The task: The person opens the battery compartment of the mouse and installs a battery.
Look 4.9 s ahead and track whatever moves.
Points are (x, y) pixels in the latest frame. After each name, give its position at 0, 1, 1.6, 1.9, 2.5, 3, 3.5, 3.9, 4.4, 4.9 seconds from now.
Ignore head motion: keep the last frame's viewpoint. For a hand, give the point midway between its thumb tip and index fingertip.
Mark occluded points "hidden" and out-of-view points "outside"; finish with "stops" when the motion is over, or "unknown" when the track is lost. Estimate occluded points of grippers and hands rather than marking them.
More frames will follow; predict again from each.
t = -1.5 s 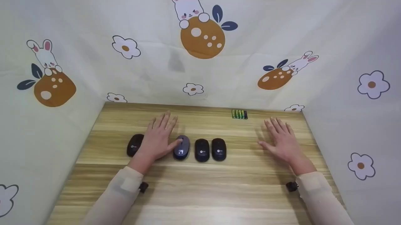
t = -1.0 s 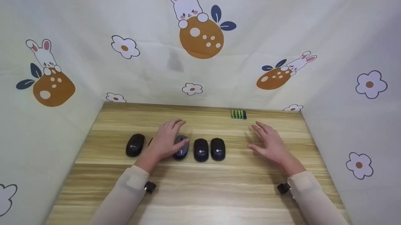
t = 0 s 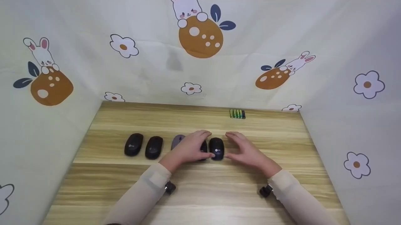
black wireless mouse: (216, 149) (217, 150) (219, 145) (219, 142) (219, 140) (221, 139) (220, 138) (220, 139) (219, 143) (219, 145)
left hand: (210, 145) (214, 151) (216, 146) (216, 143) (215, 141) stops
right hand: (223, 146) (215, 152) (217, 147) (218, 144) (218, 145) (221, 141) stops

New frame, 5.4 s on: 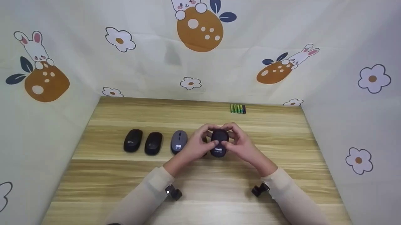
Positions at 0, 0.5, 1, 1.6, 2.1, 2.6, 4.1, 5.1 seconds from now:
black battery cover: hidden hidden (224, 130) (231, 124) (238, 121) (247, 118) stops
right hand: (218, 138) (219, 137) (223, 132) (230, 127) (237, 124) (245, 121) stops

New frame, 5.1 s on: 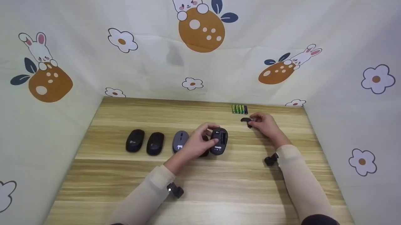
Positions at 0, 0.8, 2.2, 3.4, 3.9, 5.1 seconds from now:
dark purple battery: (246, 110) (246, 110) (249, 112) (237, 117) (232, 121) (224, 131)
right hand: (247, 122) (245, 110) (248, 110) (236, 115) (231, 118) (221, 128)

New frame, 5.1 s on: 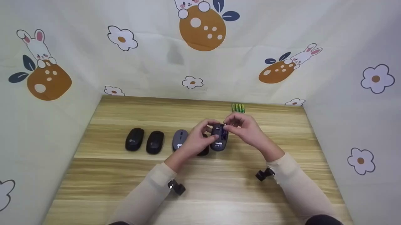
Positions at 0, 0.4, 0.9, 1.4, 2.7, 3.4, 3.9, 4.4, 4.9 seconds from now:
black wireless mouse: (219, 137) (219, 137) (219, 136) (219, 136) (221, 136) (222, 135) (223, 135) (226, 132) (230, 130)
dark purple battery: (224, 130) (224, 132) (224, 132) (225, 133) (226, 133) (226, 131) (227, 130) (230, 128) (234, 126)
left hand: (216, 131) (216, 131) (216, 131) (217, 131) (219, 131) (218, 129) (218, 128) (221, 129) (225, 132)
right hand: (222, 127) (221, 130) (221, 131) (222, 131) (223, 128) (221, 135) (221, 137) (225, 134) (230, 132)

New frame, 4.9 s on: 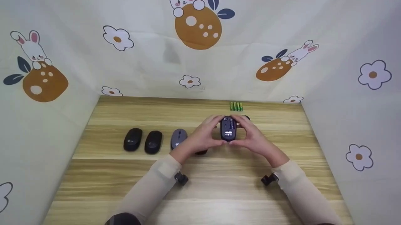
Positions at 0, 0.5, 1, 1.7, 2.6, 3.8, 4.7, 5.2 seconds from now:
black wireless mouse: (228, 129) (232, 125) (233, 121) stops
dark purple battery: (232, 124) (236, 120) (238, 118) (237, 117) (237, 117) hidden (237, 117) (237, 117)
left hand: (223, 130) (227, 126) (229, 122) (230, 123) (230, 123) (225, 123) (204, 137) (197, 142)
right hand: (228, 130) (231, 126) (233, 123) (232, 123) (231, 123) (229, 124) (213, 140) (205, 143)

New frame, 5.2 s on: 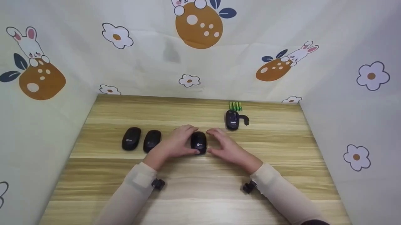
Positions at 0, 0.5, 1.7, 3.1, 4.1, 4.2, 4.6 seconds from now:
black wireless mouse: (199, 142) (199, 143) (202, 139) (211, 130) (212, 129) stops
left hand: (196, 142) (196, 143) (199, 140) (206, 134) (209, 131) stops
right hand: (205, 143) (199, 144) (202, 141) (211, 134) (214, 132) stops

